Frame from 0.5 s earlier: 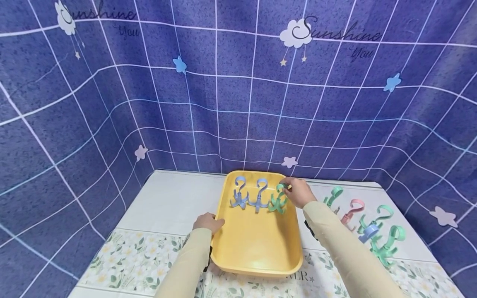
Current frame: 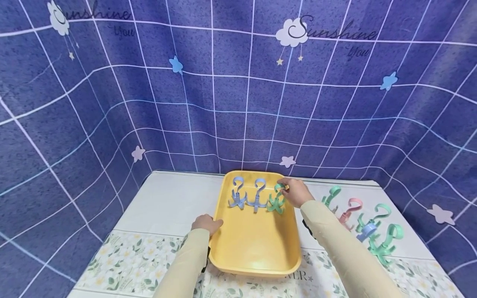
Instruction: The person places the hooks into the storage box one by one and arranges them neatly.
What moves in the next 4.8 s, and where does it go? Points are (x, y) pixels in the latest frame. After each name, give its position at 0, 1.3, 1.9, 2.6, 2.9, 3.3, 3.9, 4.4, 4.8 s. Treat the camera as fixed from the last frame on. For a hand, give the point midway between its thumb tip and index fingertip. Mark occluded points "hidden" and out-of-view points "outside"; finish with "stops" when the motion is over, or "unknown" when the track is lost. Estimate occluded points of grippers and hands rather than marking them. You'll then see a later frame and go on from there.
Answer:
blue plastic hook: (367, 232) (367, 232) (367, 232) (367, 232) (367, 232) (367, 232) (367, 232) (367, 232) (359, 243)
right hand: (274, 187) (298, 185) (315, 185) (331, 181) (339, 184) (351, 191) (362, 213) (363, 220) (359, 226)

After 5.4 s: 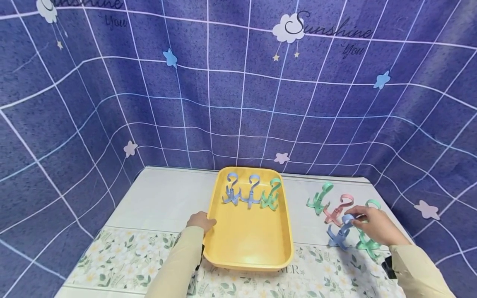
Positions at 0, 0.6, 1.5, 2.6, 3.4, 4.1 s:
blue plastic hook: (341, 233) (329, 220) (305, 205) (260, 203) (238, 206) (227, 209)
right hand: (343, 218) (332, 206) (304, 186) (257, 183) (232, 190) (223, 195)

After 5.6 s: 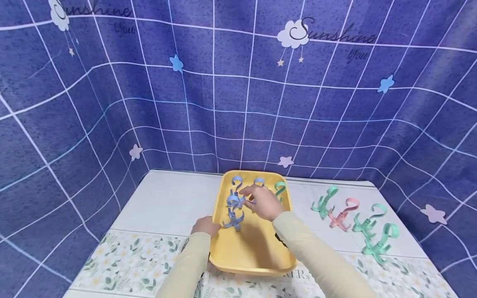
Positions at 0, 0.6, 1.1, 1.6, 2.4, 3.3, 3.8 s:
right hand: (236, 198) (264, 194) (295, 190) (322, 192) (346, 197) (342, 203) (340, 206)

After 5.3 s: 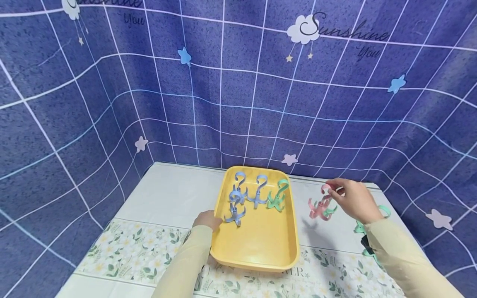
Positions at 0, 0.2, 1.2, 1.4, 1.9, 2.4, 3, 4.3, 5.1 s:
pink plastic hook: (321, 204) (313, 202) (279, 206) (273, 207) (261, 212) (258, 214) stops
right hand: (321, 188) (313, 186) (278, 189) (271, 192) (258, 198) (257, 201) (260, 203) (297, 197) (326, 195)

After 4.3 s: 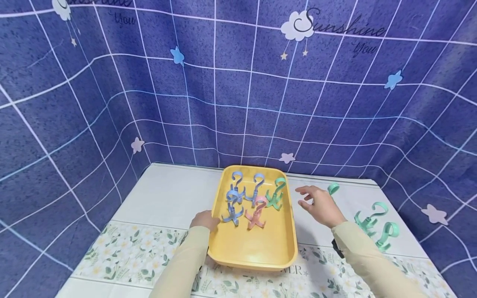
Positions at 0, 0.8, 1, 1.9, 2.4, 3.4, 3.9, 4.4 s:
green plastic hook: (332, 190) (332, 190) (332, 190) (332, 190) (317, 209) (310, 225) (302, 220) (293, 218)
right hand: (293, 196) (322, 193) (325, 191) (327, 189) (325, 194) (324, 199) (320, 195) (315, 189)

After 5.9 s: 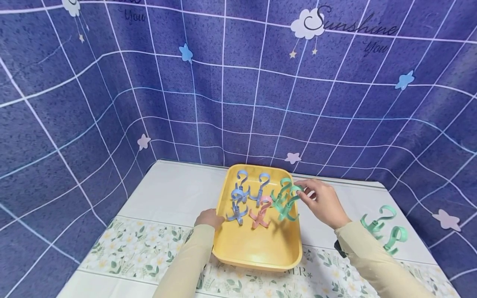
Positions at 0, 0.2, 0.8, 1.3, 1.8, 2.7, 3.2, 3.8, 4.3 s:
green plastic hook: (288, 207) (287, 209) (284, 214) (282, 216) stops
right hand: (291, 188) (291, 191) (285, 196) (283, 200) (283, 201) (304, 201) (333, 201) (370, 206) (391, 218)

